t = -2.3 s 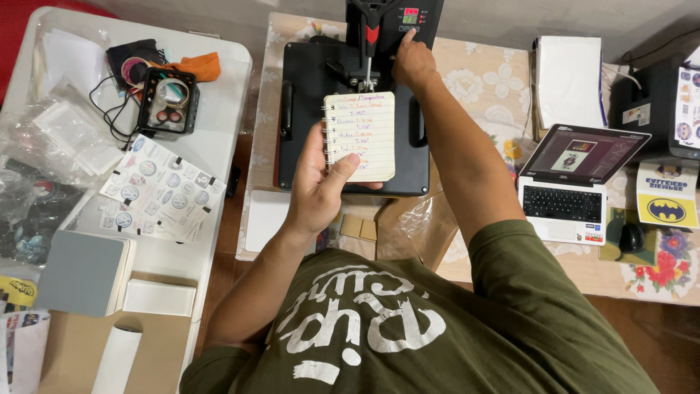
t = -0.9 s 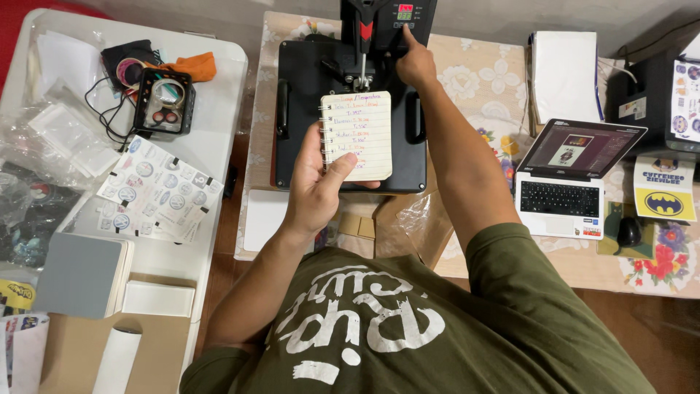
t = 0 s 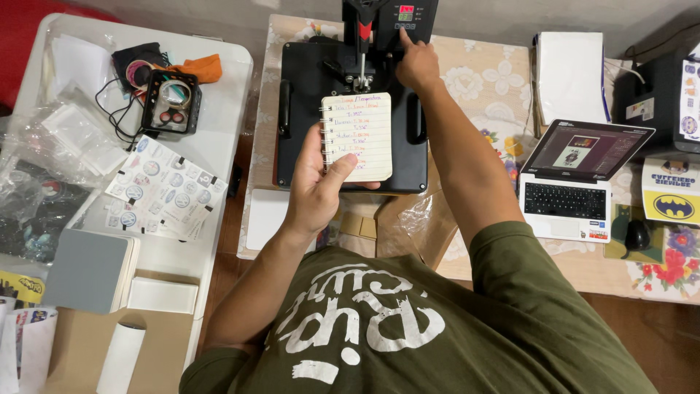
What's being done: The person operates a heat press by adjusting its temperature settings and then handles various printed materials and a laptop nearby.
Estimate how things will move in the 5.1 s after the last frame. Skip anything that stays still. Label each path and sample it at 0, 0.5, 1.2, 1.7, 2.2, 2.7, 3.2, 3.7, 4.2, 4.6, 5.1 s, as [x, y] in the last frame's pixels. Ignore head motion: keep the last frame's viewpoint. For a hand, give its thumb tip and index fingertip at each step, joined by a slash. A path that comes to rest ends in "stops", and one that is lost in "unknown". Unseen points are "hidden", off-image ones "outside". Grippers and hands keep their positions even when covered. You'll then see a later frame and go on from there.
small spiral notebook: [357, 137] [354, 136] [353, 137] [351, 139] [344, 130] [353, 124] [378, 131] [386, 145] [366, 178] [362, 198] [431, 195]
left hand: [353, 155]/[350, 125] [351, 154]/[347, 124] [349, 154]/[346, 124] [345, 160]/[343, 126] [334, 159]/[328, 113] [345, 155]/[339, 107] [371, 163]/[365, 110] [378, 178]/[373, 126] [355, 204]/[351, 148] [352, 219]/[354, 173] [350, 182]/[352, 165]
right hand: [402, 60]/[402, 26] [399, 62]/[401, 24] [405, 61]/[403, 25] [407, 52]/[403, 25] [426, 244]/[476, 257] [441, 312]/[476, 313] [444, 383]/[463, 371] outside [385, 226]/[408, 201] [373, 235]/[380, 214] [442, 223]/[444, 208]

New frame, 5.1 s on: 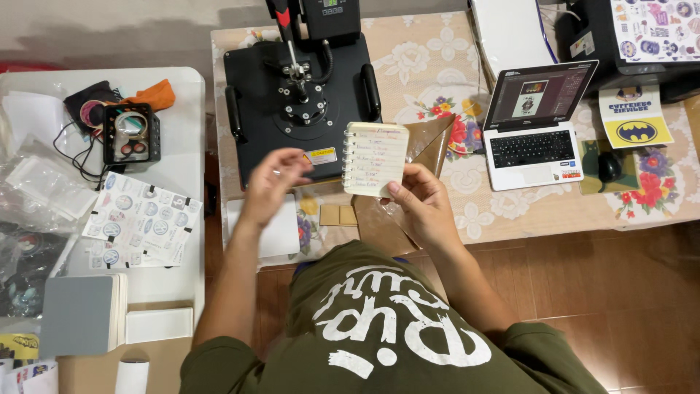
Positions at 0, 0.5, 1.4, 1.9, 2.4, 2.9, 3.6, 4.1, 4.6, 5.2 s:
small spiral notebook: [375, 160] [412, 136] [455, 136] [487, 149] [487, 152] [474, 144] [415, 122] [419, 116] [426, 113] [423, 185]
black swing-away heat press top plate: [303, 109] [297, 112] [352, 89] [367, 43] [367, 33] [370, 29] [377, 31] stops
left hand: [300, 166]/[300, 151] [227, 134]/[223, 136] [331, 138]/[329, 137] [406, 94]/[382, 94] [421, 70]/[392, 76] [436, 81]/[423, 83] [390, 133]/[393, 136] [400, 119]/[412, 119] [396, 116]/[412, 110] [383, 197]/[377, 195]
right hand: [391, 184]/[391, 170] [430, 162]/[426, 147] [464, 160]/[463, 148] [495, 175]/[494, 163] [496, 179]/[497, 167] [484, 169]/[483, 156] [441, 148]/[433, 130] [448, 148]/[439, 126] [453, 141]/[443, 123] [432, 194]/[432, 193]

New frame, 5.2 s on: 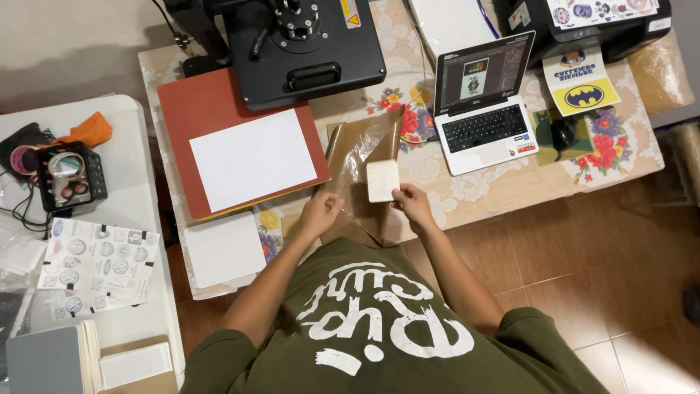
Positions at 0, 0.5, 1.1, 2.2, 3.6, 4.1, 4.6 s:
small spiral notebook: [383, 181] [368, 198] [369, 187] [368, 195] [379, 181] [436, 171] [406, 180]
glossy brown Teflon sheet: [358, 178] [349, 181] [349, 182] [359, 180] [368, 172] [385, 140] [392, 183]
left hand: [343, 201]/[337, 198] [324, 222]/[298, 213] [330, 225]/[326, 227] [345, 221]/[342, 222] [349, 231]/[338, 233] [353, 177]/[368, 160] [364, 180]/[347, 148]
right hand: [393, 188]/[393, 187] [375, 200]/[376, 201] [382, 189]/[383, 188] [379, 189]/[381, 187] [390, 175]/[394, 175] [464, 166]/[459, 161] [421, 177]/[421, 178]

